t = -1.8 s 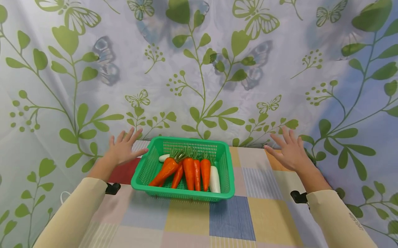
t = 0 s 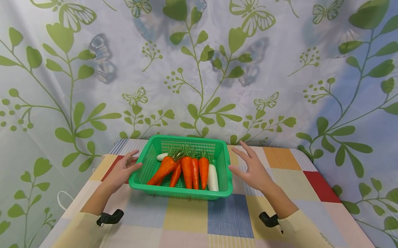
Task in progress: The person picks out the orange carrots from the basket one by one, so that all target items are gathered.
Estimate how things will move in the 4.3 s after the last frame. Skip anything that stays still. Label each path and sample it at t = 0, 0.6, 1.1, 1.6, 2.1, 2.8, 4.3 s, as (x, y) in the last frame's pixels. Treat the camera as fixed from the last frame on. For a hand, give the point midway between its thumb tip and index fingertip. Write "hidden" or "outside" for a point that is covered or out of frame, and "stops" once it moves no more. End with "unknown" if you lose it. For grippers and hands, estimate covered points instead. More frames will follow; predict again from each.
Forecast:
right hand: (234, 158) (223, 158) (217, 154) (210, 152) (203, 157) (202, 161) (201, 164)

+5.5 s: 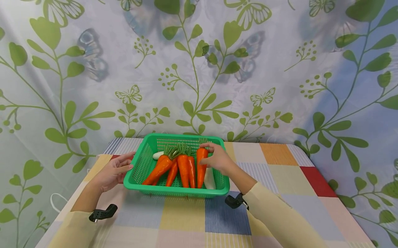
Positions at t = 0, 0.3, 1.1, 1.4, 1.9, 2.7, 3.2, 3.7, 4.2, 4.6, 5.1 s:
orange carrot: (201, 165) (204, 161) (215, 156) (221, 156) (234, 157) (245, 169) stops
right hand: (202, 155) (206, 150) (221, 146) (227, 145) (242, 147) (251, 160) (249, 164) (248, 165) (250, 165) stops

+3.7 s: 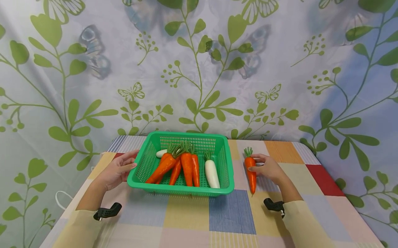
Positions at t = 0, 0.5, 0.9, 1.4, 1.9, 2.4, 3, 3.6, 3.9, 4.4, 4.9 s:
right hand: (252, 163) (255, 164) (254, 163) (256, 163) (255, 163) (255, 163) (255, 163) (257, 157) (252, 151) (235, 148) (218, 148)

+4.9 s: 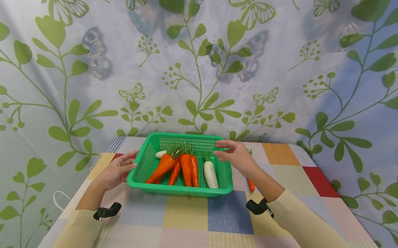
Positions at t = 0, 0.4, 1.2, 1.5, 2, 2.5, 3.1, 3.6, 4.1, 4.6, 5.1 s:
right hand: (217, 149) (203, 149) (191, 151) (189, 154) (187, 156) (187, 157) (188, 156) (188, 156) (187, 157) (188, 154) (188, 154)

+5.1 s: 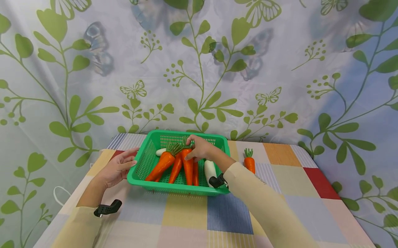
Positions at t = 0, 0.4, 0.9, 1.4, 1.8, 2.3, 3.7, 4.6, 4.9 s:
orange carrot: (188, 165) (190, 162) (193, 161) (194, 160) (201, 156) (214, 151) (249, 159) (262, 169) (264, 170)
right hand: (189, 153) (191, 150) (192, 148) (194, 147) (202, 143) (216, 138) (259, 145) (269, 156) (269, 158)

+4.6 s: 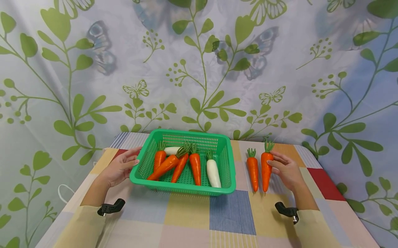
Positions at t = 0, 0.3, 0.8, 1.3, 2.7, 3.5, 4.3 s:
right hand: (273, 156) (273, 158) (268, 159) (267, 160) (269, 158) (250, 152) (226, 147)

